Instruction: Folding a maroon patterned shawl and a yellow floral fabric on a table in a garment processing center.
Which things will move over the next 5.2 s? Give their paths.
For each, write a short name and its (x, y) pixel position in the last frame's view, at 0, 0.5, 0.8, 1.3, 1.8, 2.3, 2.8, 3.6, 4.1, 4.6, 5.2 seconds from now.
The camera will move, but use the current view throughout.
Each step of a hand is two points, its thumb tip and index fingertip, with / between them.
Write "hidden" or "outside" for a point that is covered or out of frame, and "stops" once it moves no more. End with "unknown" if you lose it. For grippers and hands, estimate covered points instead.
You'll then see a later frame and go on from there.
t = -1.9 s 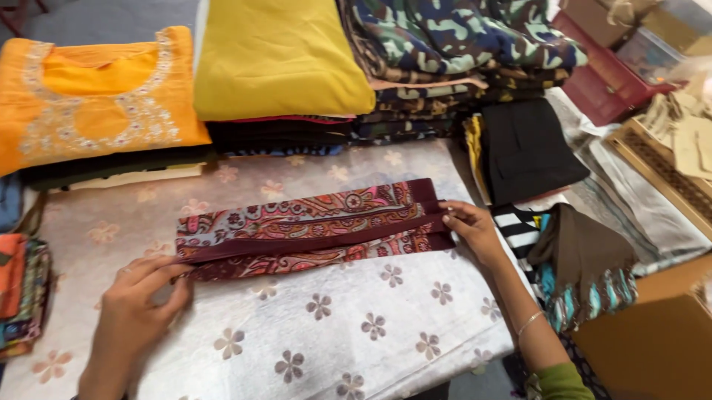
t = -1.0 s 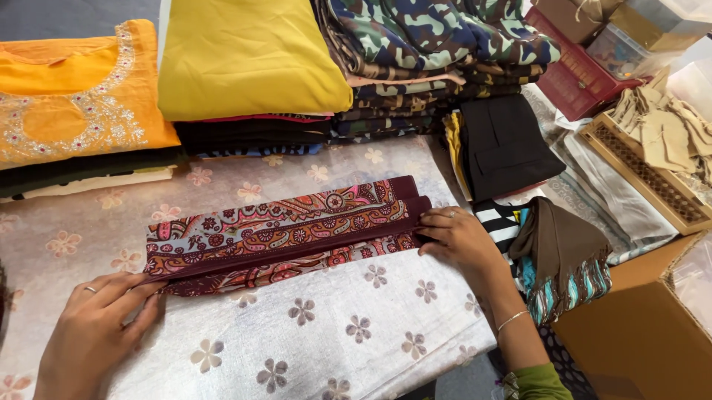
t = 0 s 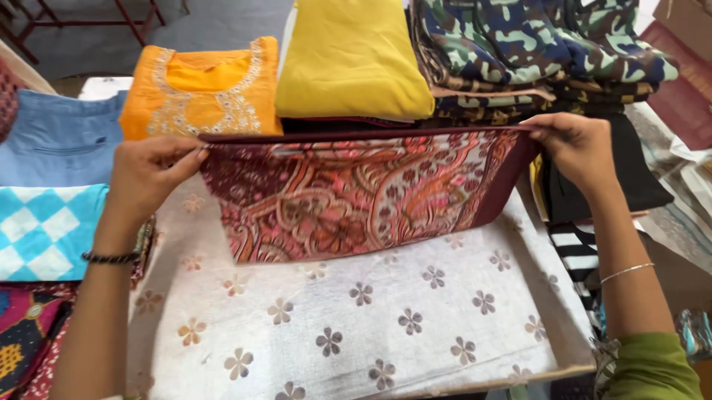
maroon paisley shawl: (362, 191) (366, 205) (371, 232) (366, 238) stops
left hand: (200, 156)/(199, 147) (230, 259)/(233, 253) (213, 297)/(238, 285) (336, 235)/(326, 207) (310, 240)/(295, 213) stops
right hand: (534, 133)/(527, 121) (515, 224)/(513, 232) (517, 271)/(505, 267) (360, 224)/(365, 194) (447, 205)/(463, 181) (363, 228)/(365, 194) (362, 241)/(366, 208) (390, 232)/(403, 201) (325, 236)/(325, 205) (461, 213)/(472, 190) (391, 204)/(399, 179)

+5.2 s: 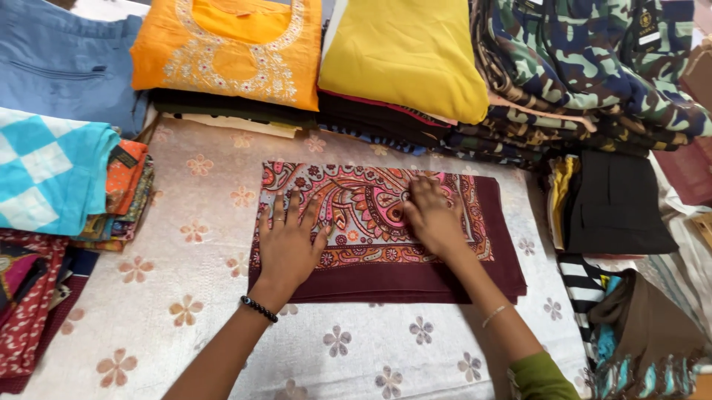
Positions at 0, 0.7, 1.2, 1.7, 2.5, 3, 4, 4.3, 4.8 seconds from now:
left hand: (326, 228)/(313, 199) (321, 231)/(307, 201) (307, 232)/(294, 201) (312, 234)/(302, 204) (302, 228)/(293, 197) (302, 232)/(291, 198) (277, 229)/(251, 230) (284, 229)/(260, 225) (289, 231)/(272, 208)
right hand: (408, 203)/(418, 177) (385, 202)/(392, 175) (465, 251)/(462, 226) (460, 298)/(457, 284) (466, 301)/(463, 296) (456, 248)/(460, 220) (460, 246)/(464, 219) (451, 235)/(456, 207) (374, 237)/(383, 200)

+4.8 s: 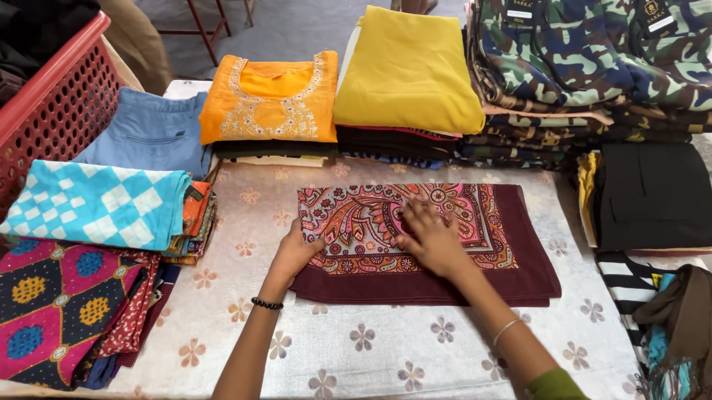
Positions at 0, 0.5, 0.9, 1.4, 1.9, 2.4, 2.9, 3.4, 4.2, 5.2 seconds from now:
maroon paisley shawl: (423, 244) (439, 245) (445, 245) (453, 241) stops
left hand: (325, 239)/(310, 220) (363, 243)/(342, 205) (360, 236)/(374, 221) (331, 217)/(357, 215) (327, 218)/(353, 218) (337, 223)/(356, 221) (410, 314)/(416, 283) (415, 331)/(424, 294) (391, 273)/(389, 241) (382, 273)/(384, 254)
right hand: (400, 237)/(406, 204) (392, 241)/(393, 210) (386, 248)/(398, 207) (404, 249)/(397, 203) (422, 237)/(413, 201) (435, 246)/(425, 209) (417, 230)/(416, 204) (428, 215)/(431, 193) (434, 242)/(425, 217) (422, 249)/(417, 230)

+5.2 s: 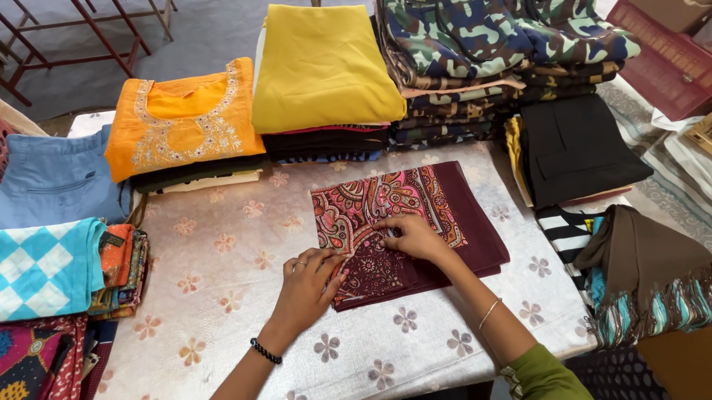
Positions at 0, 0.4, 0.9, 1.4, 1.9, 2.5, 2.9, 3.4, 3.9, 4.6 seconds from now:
maroon paisley shawl: (409, 234) (409, 234) (408, 233) (391, 234) (373, 241) (368, 242) (370, 243) (376, 244) (375, 234) (383, 230)
left hand: (341, 278)/(341, 257) (342, 278)/(342, 257) (328, 259)/(332, 248) (276, 240)/(293, 216) (222, 251)/(252, 236) (241, 240)/(244, 215) (271, 247)/(244, 220) (263, 251)/(240, 218) (288, 269)/(291, 249) (289, 264)/(295, 239)
right hand: (381, 244)/(374, 227) (381, 243)/(373, 222) (370, 247)/(364, 209) (302, 261)/(294, 210) (249, 283)/(236, 242) (265, 351)/(226, 313) (262, 264)/(248, 255) (311, 278)/(301, 255) (298, 313)/(288, 254) (322, 277)/(297, 257)

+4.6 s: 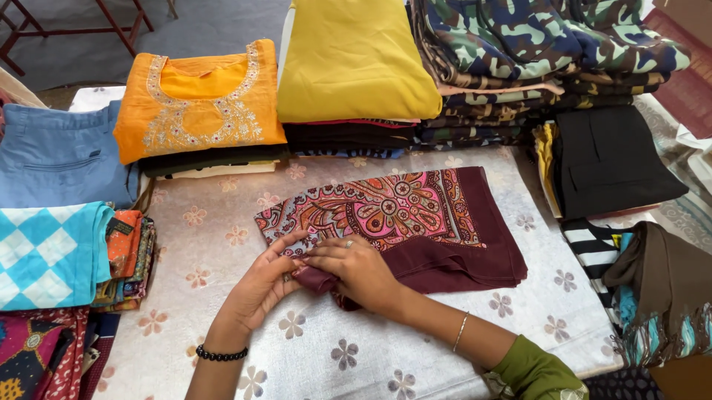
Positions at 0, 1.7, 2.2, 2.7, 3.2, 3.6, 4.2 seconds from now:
maroon paisley shawl: (395, 233) (420, 234) (323, 193) (101, 150) (316, 260) (372, 246) (377, 250)
left hand: (297, 262)/(303, 235) (290, 247)/(293, 235) (181, 202)/(176, 198) (49, 276)/(36, 265) (452, 282)/(451, 273) (456, 289)/(459, 281) (283, 233)/(276, 208)
right hand: (330, 277)/(306, 255) (371, 233)/(369, 209) (313, 150)/(306, 129) (218, 41)/(217, 23) (446, 203)/(428, 202) (489, 195)/(467, 188) (474, 192)/(488, 173)

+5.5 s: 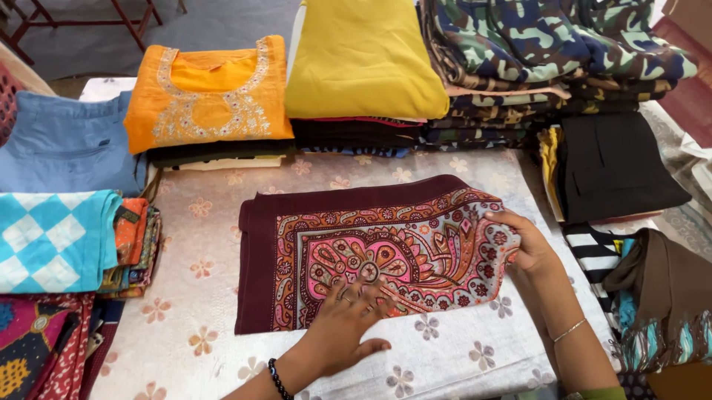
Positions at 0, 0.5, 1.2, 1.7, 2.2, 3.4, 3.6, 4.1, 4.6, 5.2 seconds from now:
maroon paisley shawl: (373, 256) (373, 249) (319, 257) (307, 258) (316, 256) (317, 256) (316, 256) (317, 256) (310, 259) (318, 252)
left hand: (389, 341)/(392, 294) (389, 326)/(375, 280) (402, 359)/(390, 318) (396, 352)/(371, 318) (304, 243)/(276, 236) (262, 290)/(277, 216) (256, 283)/(261, 224) (268, 272)/(263, 212) (352, 314)/(349, 303) (357, 294)/(362, 282)
right hand: (489, 216)/(480, 213) (492, 209)/(483, 209) (300, 237)/(307, 205) (334, 247)/(318, 227) (368, 295)/(362, 288) (372, 321)/(364, 301) (373, 326)/(364, 305) (374, 326)/(365, 304) (390, 332)/(379, 308) (384, 300)/(376, 279)

